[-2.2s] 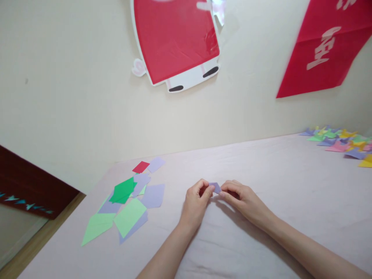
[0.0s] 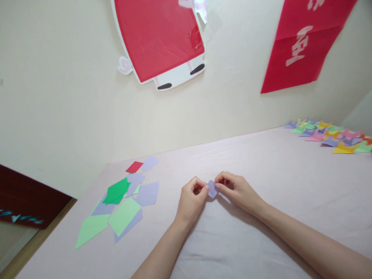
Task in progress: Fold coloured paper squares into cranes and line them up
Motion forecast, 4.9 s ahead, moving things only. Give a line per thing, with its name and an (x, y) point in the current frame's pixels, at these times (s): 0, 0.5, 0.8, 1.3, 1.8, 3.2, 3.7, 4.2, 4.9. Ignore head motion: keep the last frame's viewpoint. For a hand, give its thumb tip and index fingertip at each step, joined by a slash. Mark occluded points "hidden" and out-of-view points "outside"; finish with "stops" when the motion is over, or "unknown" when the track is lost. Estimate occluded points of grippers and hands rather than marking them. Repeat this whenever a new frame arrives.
lavender folded origami paper: (212, 189) (212, 193) (211, 195) (213, 195) (214, 193) (210, 193) (209, 187) (208, 180) (210, 180)
left hand: (209, 187)/(207, 192) (205, 191)/(208, 188) (205, 194)/(217, 192) (210, 198)/(218, 195) (209, 191)/(213, 192) (212, 186)/(212, 187) (208, 179)/(207, 178) (211, 184)/(213, 177) (213, 179)/(211, 181)
right hand: (216, 184)/(217, 187) (215, 189)/(213, 192) (217, 195)/(214, 197) (216, 189)/(215, 193) (220, 187)/(215, 191) (212, 188)/(213, 188) (212, 184)/(215, 186) (210, 179)/(208, 179) (212, 178)/(208, 177)

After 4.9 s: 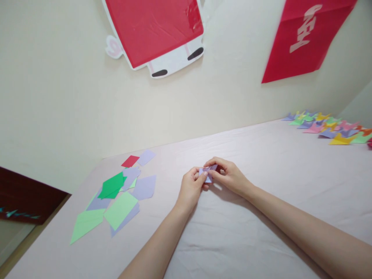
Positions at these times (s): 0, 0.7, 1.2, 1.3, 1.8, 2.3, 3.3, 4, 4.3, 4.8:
right hand: (210, 170)/(206, 170) (209, 167)/(211, 171) (210, 164)/(214, 171) (210, 164)/(213, 171) (211, 164)/(214, 171) (209, 165)/(215, 174) (210, 166)/(214, 170) (211, 165)/(214, 170) (207, 168)/(212, 173) (210, 163)/(213, 167)

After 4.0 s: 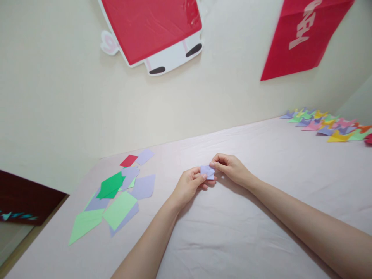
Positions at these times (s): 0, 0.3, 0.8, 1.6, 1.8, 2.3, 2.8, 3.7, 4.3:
lavender folded origami paper: (208, 172) (204, 175) (202, 175) (206, 173) (207, 174) (205, 170) (199, 172) (203, 183) (206, 184)
left hand: (212, 174)/(212, 173) (214, 172)/(210, 175) (211, 169)/(207, 174) (213, 172)/(213, 176) (213, 174)/(215, 177) (207, 172)/(210, 174) (194, 176)/(198, 174) (202, 190)/(205, 192) (202, 181)/(204, 185)
right hand: (210, 163)/(213, 168) (207, 167)/(211, 172) (209, 161)/(212, 166) (207, 167)/(211, 169) (206, 169)/(209, 173) (215, 156)/(217, 163) (214, 160)/(211, 159) (209, 180)/(207, 185) (211, 176)/(207, 180)

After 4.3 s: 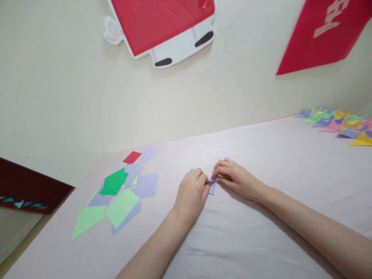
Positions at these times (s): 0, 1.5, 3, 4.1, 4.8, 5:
lavender folded origami paper: (212, 186) (207, 182) (207, 176) (214, 175) (213, 175) (210, 174)
left hand: (207, 182)/(209, 187) (208, 180)/(209, 180) (209, 172)/(206, 170) (222, 184)/(227, 182) (218, 172)/(221, 184) (214, 172)/(216, 180)
right hand: (217, 178)/(213, 182) (209, 179)/(210, 179) (210, 174)/(214, 177) (214, 174)/(209, 179) (213, 173)/(210, 173) (213, 171)/(213, 173)

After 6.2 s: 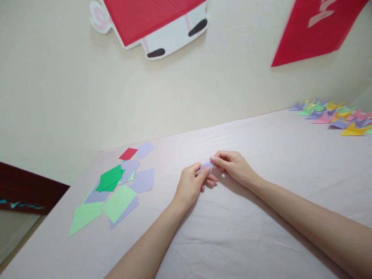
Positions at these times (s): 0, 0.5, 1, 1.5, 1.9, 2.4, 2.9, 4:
lavender folded origami paper: (205, 167) (204, 169) (204, 169) (199, 173) (204, 177) (206, 176) stops
left hand: (214, 166)/(213, 174) (213, 167)/(213, 175) (212, 167)/(211, 178) (198, 173)/(194, 187) (184, 174)/(185, 179) (210, 195)/(210, 179) (210, 198)/(210, 182) (207, 174)/(209, 172)
right hand: (209, 158)/(217, 168) (208, 163)/(211, 168) (210, 160)/(214, 170) (207, 163)/(209, 169) (206, 169)/(211, 175) (213, 172)/(209, 167) (223, 169)/(212, 173) (212, 176)/(211, 176)

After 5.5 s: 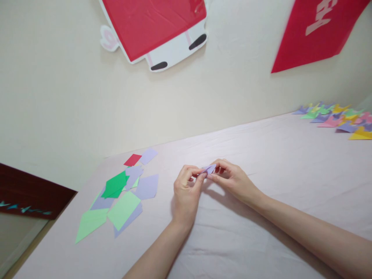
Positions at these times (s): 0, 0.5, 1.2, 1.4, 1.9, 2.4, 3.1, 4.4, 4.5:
left hand: (204, 174)/(206, 174) (210, 174)/(210, 178) (211, 176)/(212, 179) (211, 176)/(210, 180) (210, 176)/(209, 181) (210, 176)/(209, 181) (208, 174)/(209, 178) stops
right hand: (208, 174)/(210, 175) (210, 171)/(209, 170) (210, 173)/(212, 174) (210, 173)/(212, 174) (209, 173)/(211, 175) (209, 173)/(212, 176) (207, 175)/(213, 182) (209, 174)/(216, 180) (209, 174)/(217, 180)

